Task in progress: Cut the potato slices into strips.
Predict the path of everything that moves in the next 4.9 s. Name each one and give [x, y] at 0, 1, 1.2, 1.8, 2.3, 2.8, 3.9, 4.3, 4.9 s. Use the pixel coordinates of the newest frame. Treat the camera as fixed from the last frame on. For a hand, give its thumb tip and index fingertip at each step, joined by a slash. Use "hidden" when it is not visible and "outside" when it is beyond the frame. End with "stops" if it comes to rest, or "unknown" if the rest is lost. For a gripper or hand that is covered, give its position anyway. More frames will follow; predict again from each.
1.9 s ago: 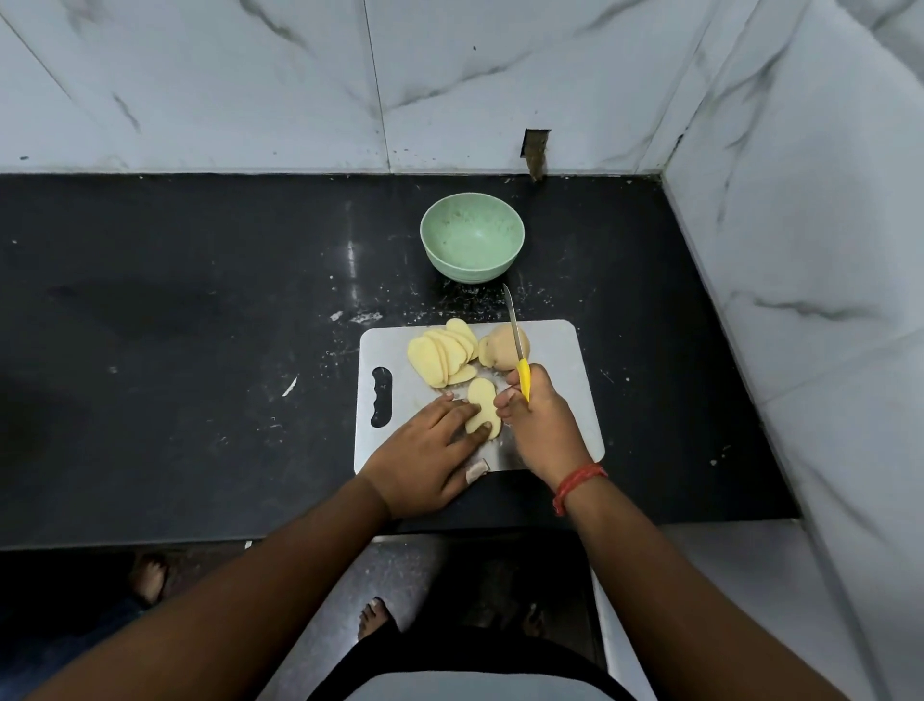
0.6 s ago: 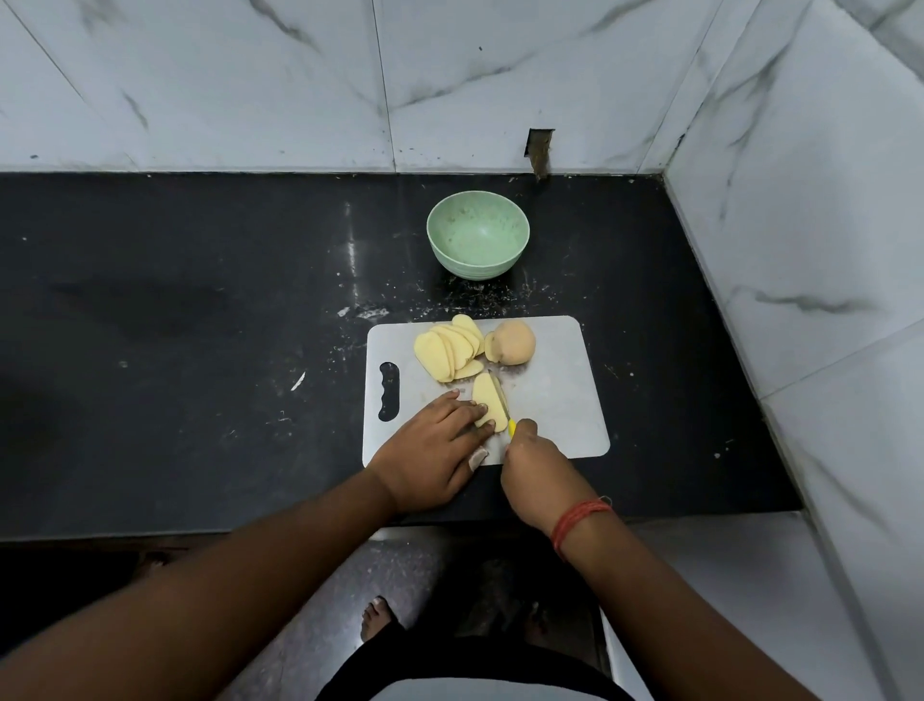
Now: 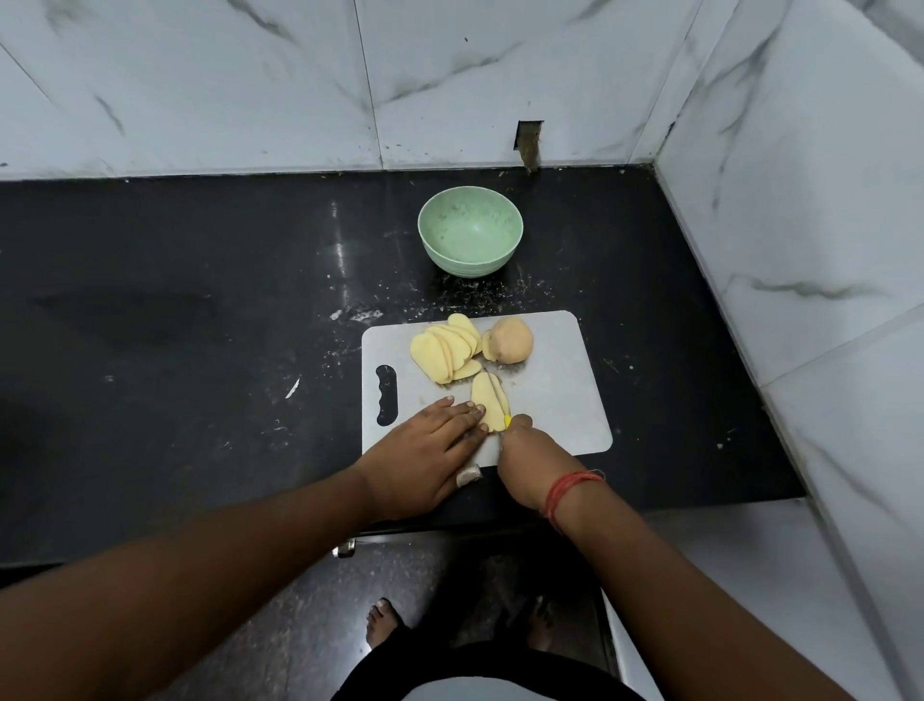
yellow-handled knife: [504, 411] [504, 409] [508, 417] [532, 467] [515, 419] [508, 413] [502, 410] [503, 408] [508, 419]
right hand: [521, 452]/[524, 427] [513, 450]/[515, 435] [525, 463]/[525, 446] [549, 515]/[545, 498] [535, 461]/[536, 444] [529, 449]/[530, 429] [507, 452]/[516, 459] [512, 445]/[510, 439] [546, 403]/[534, 431]

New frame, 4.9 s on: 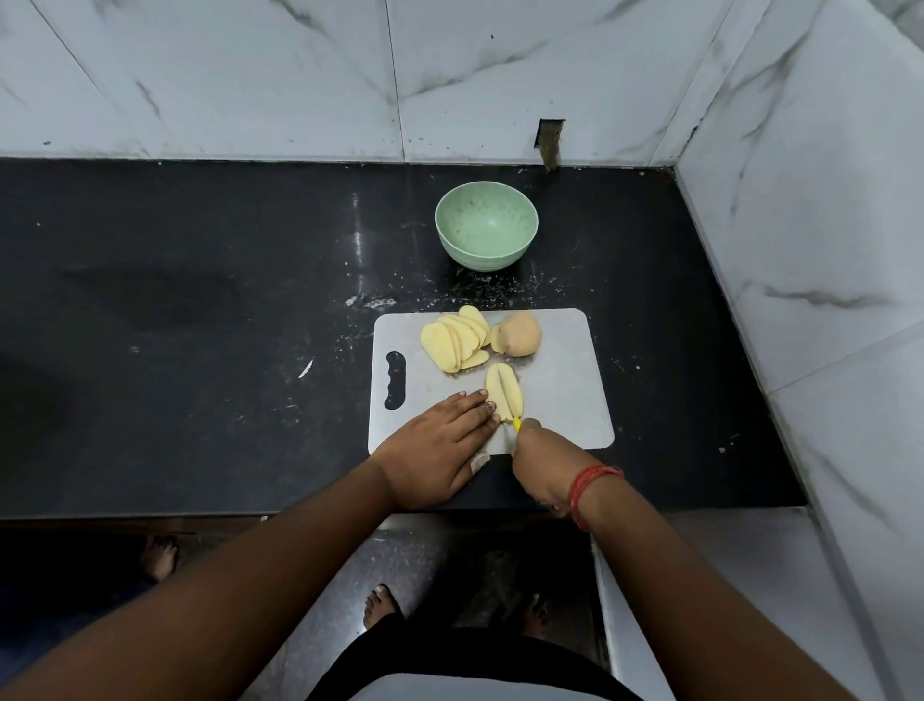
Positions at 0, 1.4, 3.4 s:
yellow-handled knife: [511, 409] [532, 454] [506, 399]
right hand: [549, 396]/[537, 422] [548, 498]/[547, 484] [507, 457]/[526, 469]

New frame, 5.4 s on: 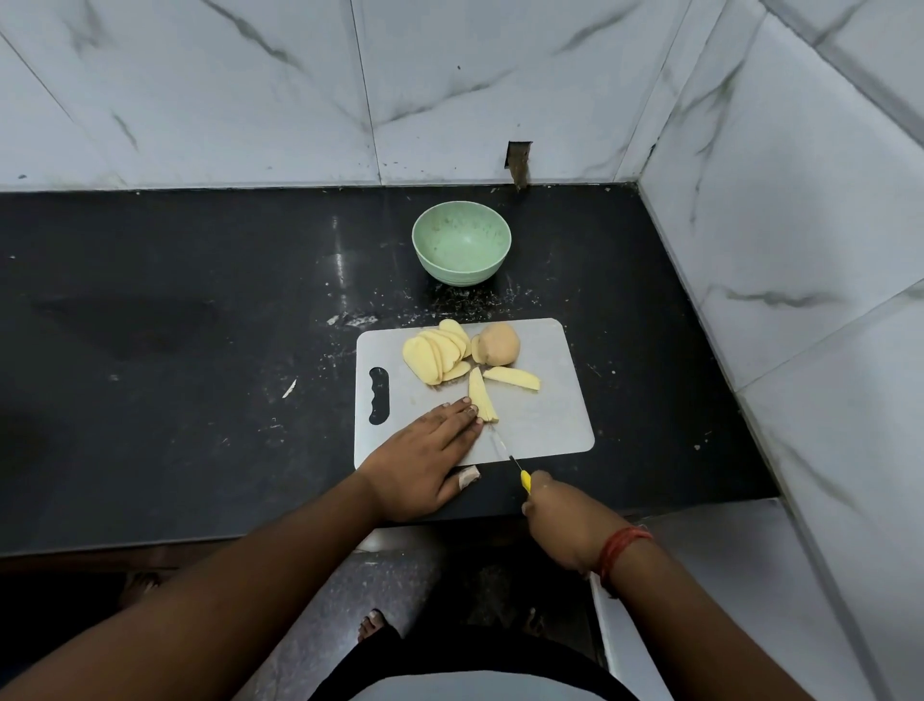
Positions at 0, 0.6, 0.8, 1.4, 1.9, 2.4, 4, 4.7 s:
yellow-handled knife: [515, 464] [535, 439] [534, 439] [523, 427] [506, 437] [497, 427] [498, 450] [513, 473]
potato slice: [481, 395] [477, 398] [481, 404] [474, 413] [469, 409] [473, 412] stops
left hand: [474, 467]/[475, 417] [478, 475]/[478, 419] [477, 463]/[484, 414] [479, 446]/[483, 411] [475, 446]/[460, 409] [478, 466]/[471, 431] stops
right hand: [533, 499]/[529, 491] [550, 476]/[552, 469] [547, 478]/[550, 472] [533, 463]/[539, 465] [517, 473]/[524, 470] [511, 461]/[514, 456] [530, 527]/[538, 525] [520, 499]/[535, 540]

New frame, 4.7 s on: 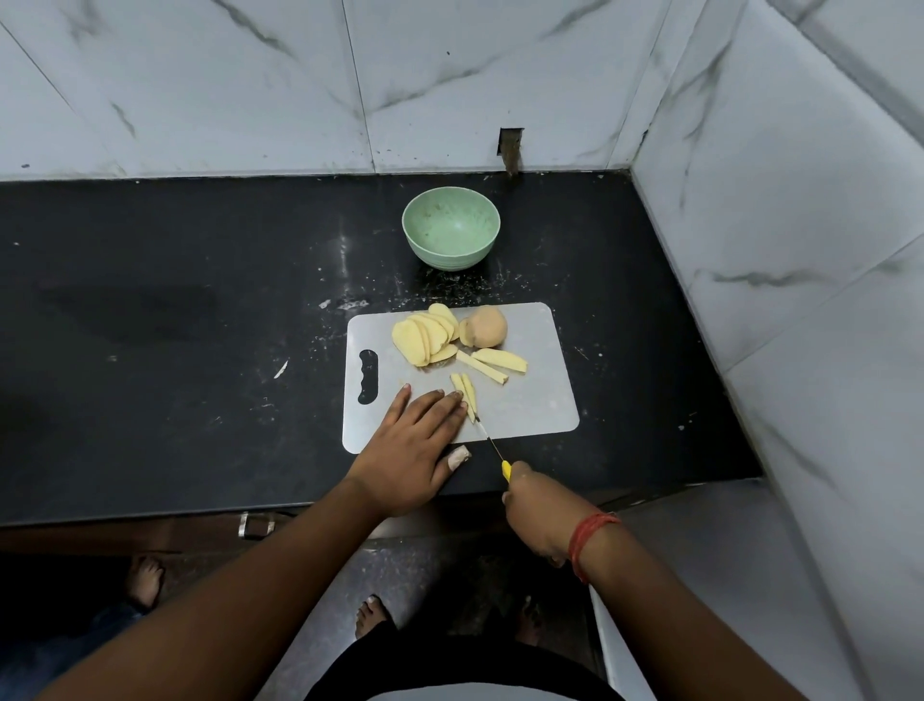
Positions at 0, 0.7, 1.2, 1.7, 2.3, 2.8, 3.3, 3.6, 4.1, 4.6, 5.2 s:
yellow-handled knife: [497, 451] [531, 428] [525, 424] [514, 412] [488, 418] [483, 419] [486, 434] [470, 420] [471, 422] [462, 425] [498, 412]
left hand: [461, 449]/[460, 406] [469, 450]/[463, 403] [447, 438]/[463, 403] [467, 432]/[461, 392] [461, 435]/[449, 395] [463, 436]/[450, 396] [460, 439]/[448, 395] [454, 440]/[440, 400] stops
right hand: [503, 475]/[517, 515] [538, 460]/[540, 467] [534, 454]/[544, 468] [515, 443]/[521, 449] [504, 455]/[505, 449] [501, 452]/[507, 449] [498, 470]/[505, 463] [483, 454]/[485, 445] [482, 456]/[491, 445] [453, 457]/[469, 487] [501, 443]/[514, 449]

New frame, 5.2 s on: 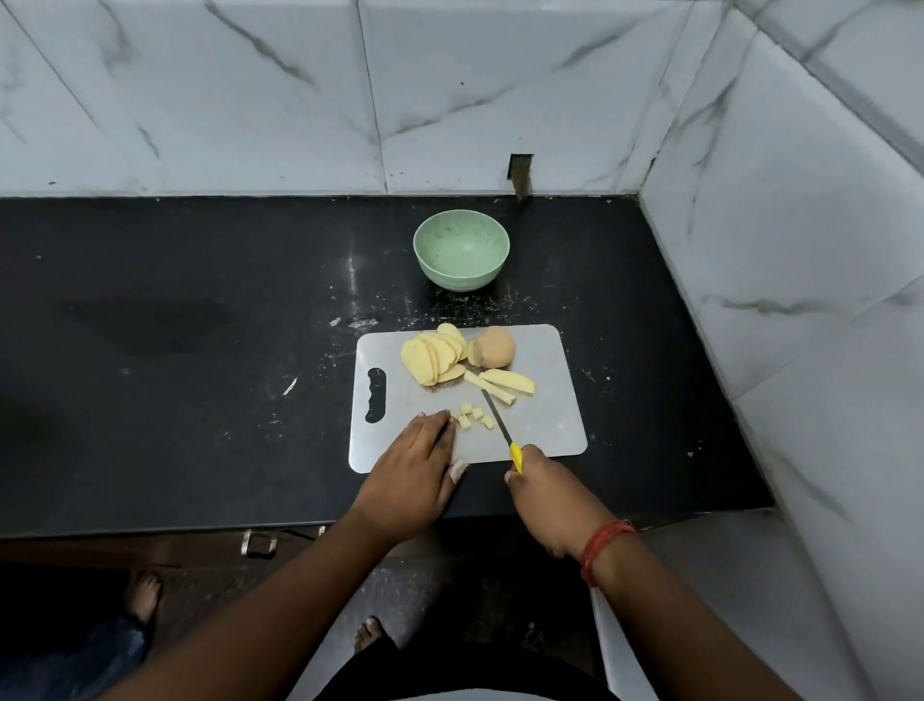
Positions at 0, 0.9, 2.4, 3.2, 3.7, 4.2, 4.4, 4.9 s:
yellow-handled knife: [505, 435] [542, 424] [513, 438] [501, 436] [501, 444] [489, 440] [502, 456] [555, 413]
thin potato strip: [489, 387] [495, 390] [489, 403] [485, 405] [487, 406] [486, 406] [490, 406] hidden
left hand: [459, 458]/[445, 421] [495, 429]/[485, 392] [482, 439]/[475, 404] [475, 443]/[464, 402] [471, 443]/[462, 402] [467, 439]/[457, 406] [467, 440]/[457, 406] [519, 448]/[513, 413]
right hand: [508, 466]/[521, 473] [544, 452]/[550, 460] [529, 482]/[533, 468] [511, 476]/[516, 472] [510, 482]/[514, 479] [501, 482]/[504, 475] [511, 489]/[517, 492] [550, 443]/[556, 453]

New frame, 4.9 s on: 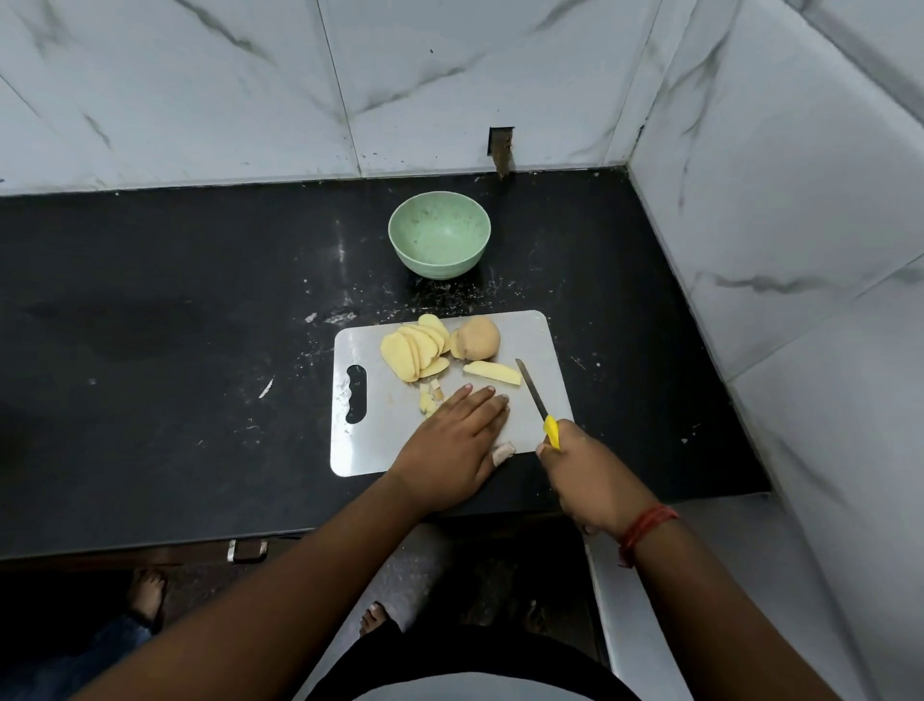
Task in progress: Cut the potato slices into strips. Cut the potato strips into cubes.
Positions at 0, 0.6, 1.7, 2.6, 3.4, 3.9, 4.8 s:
yellow-handled knife: [541, 408] [529, 408] [539, 407] [524, 418] [521, 438] [513, 443] [550, 410]
thick potato strip: [492, 373] [499, 373] [505, 387] stops
left hand: [506, 443]/[500, 406] [496, 416]/[481, 375] [492, 428]/[481, 391] [489, 432]/[480, 394] [488, 432]/[479, 394] [484, 434]/[475, 399] [494, 423]/[487, 395]
right hand: [537, 439]/[544, 449] [531, 435]/[539, 444] [547, 436]/[550, 436] [539, 456]/[541, 447] [533, 482]/[537, 470] [526, 482]/[529, 473] [544, 440]/[550, 449]

